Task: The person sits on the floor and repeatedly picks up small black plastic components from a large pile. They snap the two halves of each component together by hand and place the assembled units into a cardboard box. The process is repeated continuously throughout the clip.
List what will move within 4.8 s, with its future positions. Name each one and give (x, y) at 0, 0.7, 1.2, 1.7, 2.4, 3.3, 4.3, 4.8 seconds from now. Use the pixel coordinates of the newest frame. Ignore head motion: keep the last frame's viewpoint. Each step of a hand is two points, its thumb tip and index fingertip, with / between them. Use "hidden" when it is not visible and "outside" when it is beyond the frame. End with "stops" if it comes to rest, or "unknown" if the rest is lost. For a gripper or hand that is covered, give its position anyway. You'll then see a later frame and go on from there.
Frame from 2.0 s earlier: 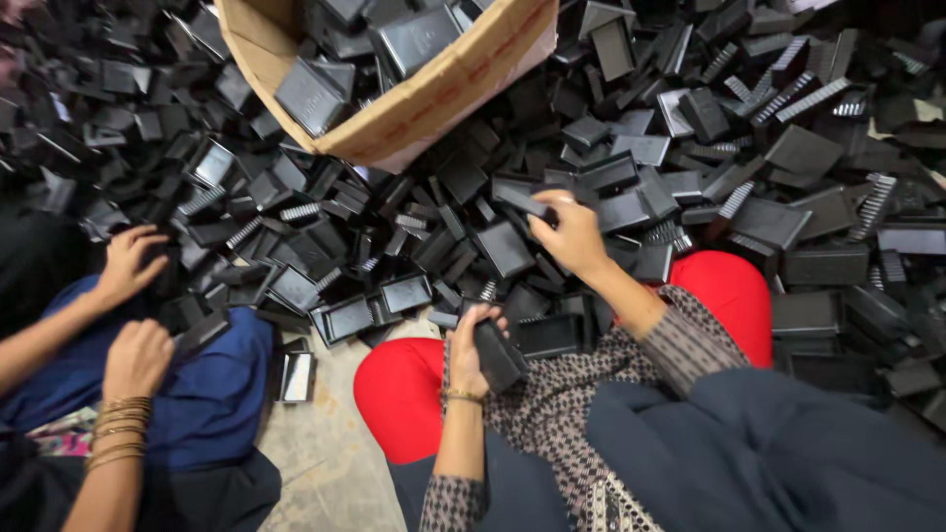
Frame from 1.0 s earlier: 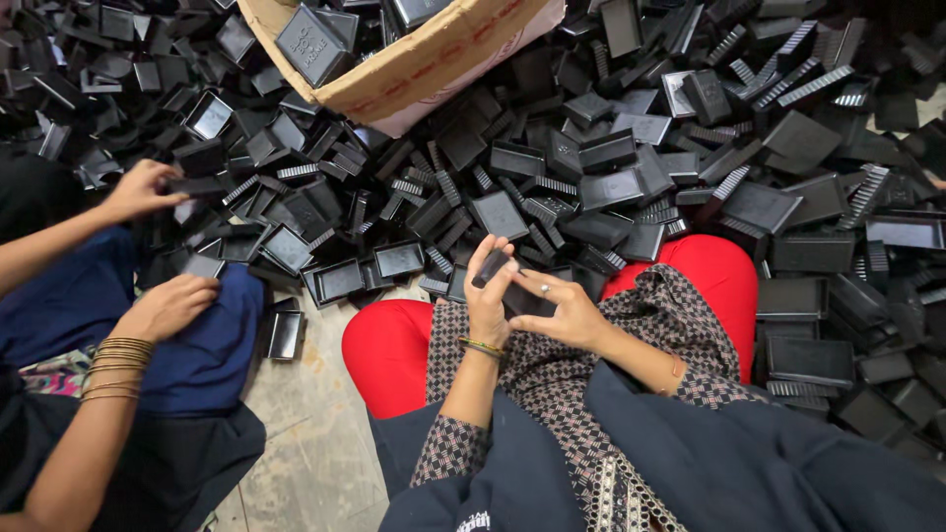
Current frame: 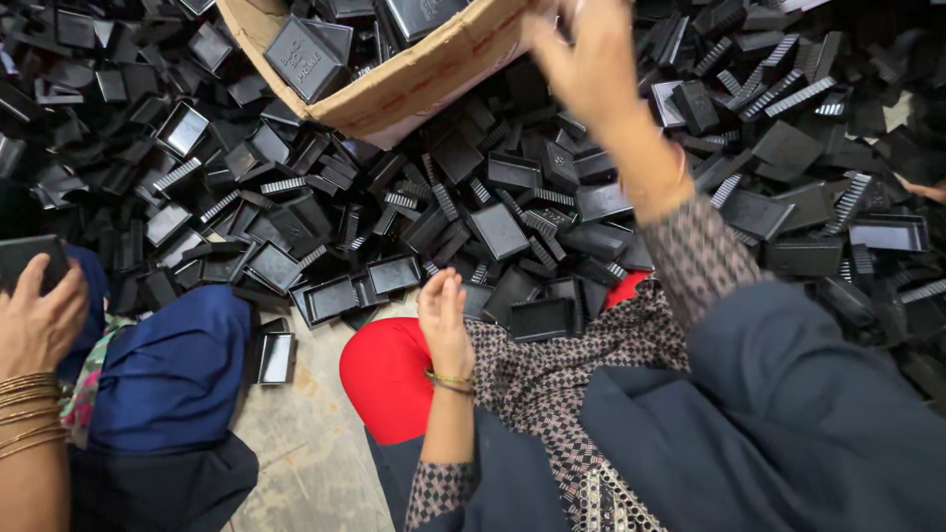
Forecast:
black plastic case base: hidden (537, 359) (484, 312) (508, 290) hidden hidden hidden hidden
black plastic case lid: hidden hidden (565, 234) (513, 283) hidden hidden hidden hidden
black plastic case base: hidden hidden hidden hidden hidden (503, 305) (480, 348) (451, 343)
left hand: (445, 283)/(440, 272) (528, 305)/(548, 294) (432, 280)/(475, 265) (491, 273)/(485, 249) (432, 302)/(436, 290) (504, 308)/(485, 275) (457, 313)/(470, 310) (425, 308)/(439, 300)

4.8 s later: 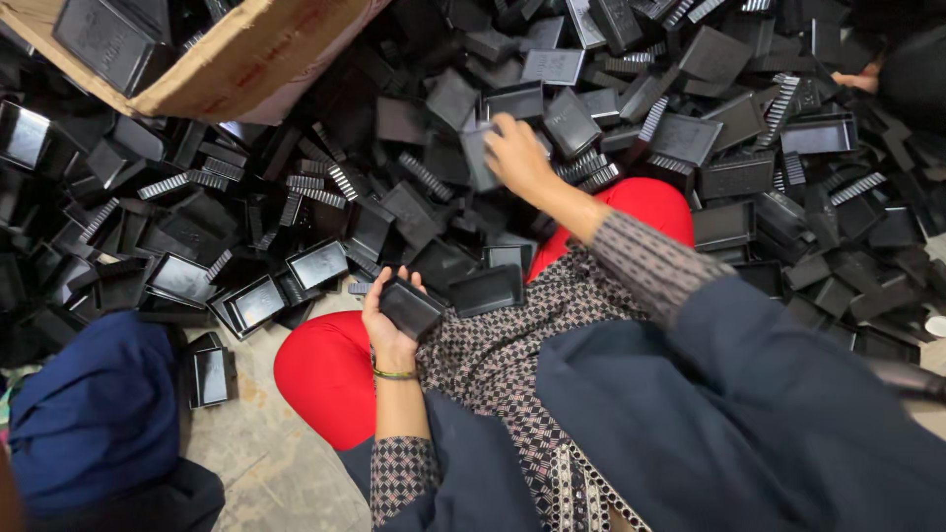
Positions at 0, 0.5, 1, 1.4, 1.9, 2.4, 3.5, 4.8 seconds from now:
black plastic case base: (411, 309) (421, 300) (409, 298) (384, 295) (401, 308) (392, 310) (384, 294) (438, 256)
black plastic case lid: hidden hidden hidden hidden hidden hidden (516, 143) (443, 250)
left hand: (376, 279)/(389, 268) (385, 272)/(396, 260) (374, 271)/(383, 260) (350, 270)/(366, 259) (356, 275)/(362, 260) (349, 271)/(365, 263) (354, 271)/(337, 256) (440, 239)/(419, 198)
right hand: (481, 152)/(486, 133) (548, 190)/(564, 176) (462, 176)/(504, 153) (393, 252)/(382, 209) (544, 113)/(565, 87) (493, 234)/(481, 211) (520, 163)/(520, 152) (465, 272)/(456, 236)

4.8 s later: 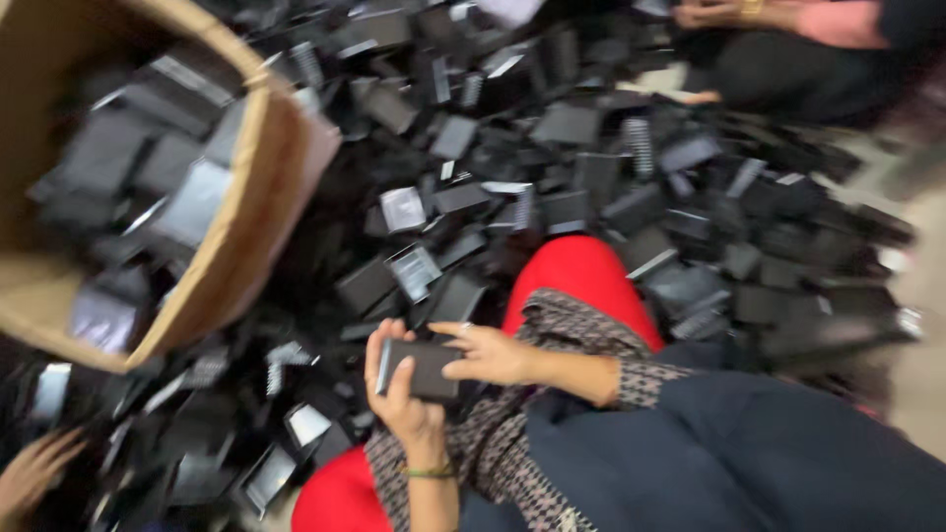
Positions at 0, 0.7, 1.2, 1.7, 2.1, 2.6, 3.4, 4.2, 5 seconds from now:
black plastic case base: (418, 374) (335, 313) hidden hidden hidden hidden hidden hidden hidden
black plastic case lid: (421, 366) (331, 305) hidden hidden hidden hidden hidden hidden hidden
black plastic case base: hidden hidden hidden hidden hidden hidden (473, 424) (478, 410) (425, 392)
left hand: (412, 360)/(384, 329) (340, 419)/(308, 412) (355, 412)/(351, 407) (367, 374)/(358, 373) (350, 383)/(305, 402) (534, 409)/(528, 404) (423, 391)/(406, 385) (406, 389)/(447, 362) (375, 407)/(385, 365)
right hand: (449, 378)/(432, 348) (383, 296)/(373, 284) (404, 327)/(390, 304) (469, 272)/(465, 250) (456, 331)/(444, 312) (431, 195)/(432, 161) (460, 400)/(453, 395) (461, 365)/(462, 354) (453, 411)/(430, 375)

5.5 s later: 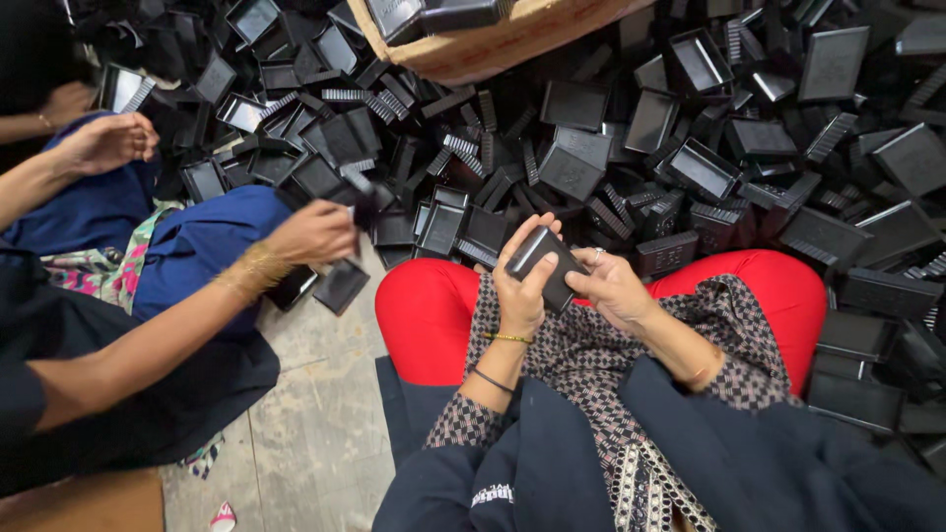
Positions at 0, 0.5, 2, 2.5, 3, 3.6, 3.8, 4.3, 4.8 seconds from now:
black plastic case base: hidden hidden hidden hidden hidden (478, 259) (491, 275) (531, 246) (532, 245)
black plastic case lid: hidden hidden hidden hidden hidden hidden (598, 214) (550, 233) (539, 241)
left hand: (548, 253)/(533, 214) (484, 236)/(468, 223) (478, 228)/(462, 202) (561, 251)/(564, 236) (529, 210)/(526, 192) (477, 232)/(464, 216) (458, 234)/(481, 229) (496, 208)/(531, 205) (485, 201)/(520, 194)

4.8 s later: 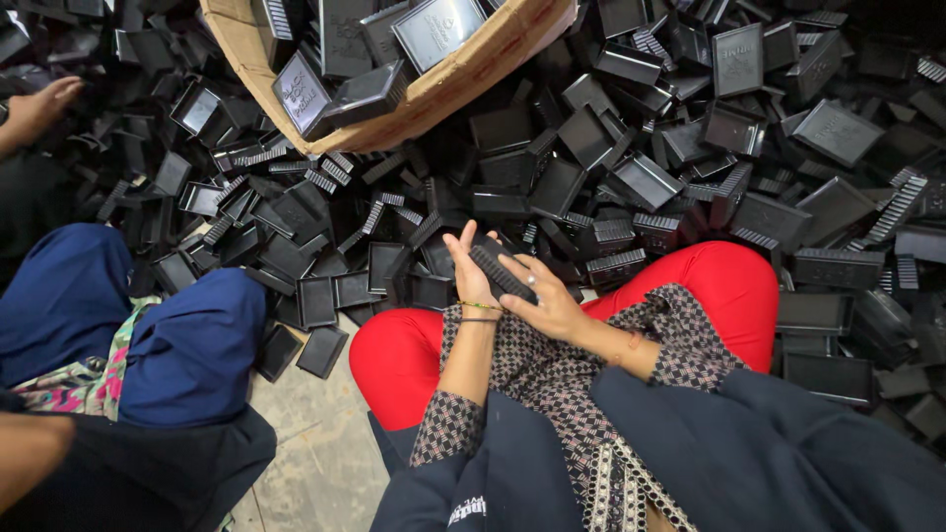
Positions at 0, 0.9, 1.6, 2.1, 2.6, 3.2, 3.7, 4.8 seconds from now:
cardboard box: (384, 66) (384, 66) outside outside outside (175, 129) (162, 124) (174, 151)
left hand: (447, 239)/(480, 224) (406, 162)/(361, 142) (417, 66)/(387, 71) (473, 80)/(429, 106) (328, 107)/(303, 135) (240, 125)/(236, 161) (260, 157)/(220, 159) (391, 370)/(368, 354)
right hand: (505, 302)/(503, 259) outside (502, 98)/(487, 99) (539, 129)/(494, 103) (400, 117)/(367, 127) (325, 123)/(308, 146) (512, 237)/(512, 228) (464, 297)/(448, 291)

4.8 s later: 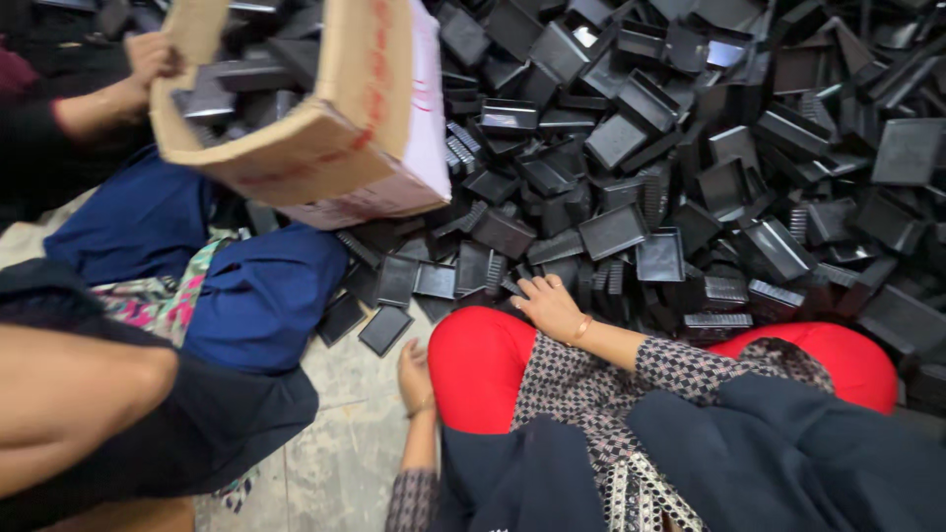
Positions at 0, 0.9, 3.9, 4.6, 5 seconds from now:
left hand: (433, 360)/(414, 338) (488, 309)/(487, 306) outside (552, 237)/(518, 218) (548, 236)/(501, 223)
right hand: (528, 309)/(513, 299) (585, 281)/(580, 269) (761, 268)/(773, 252) (765, 259)/(778, 242) (768, 258)/(776, 244)

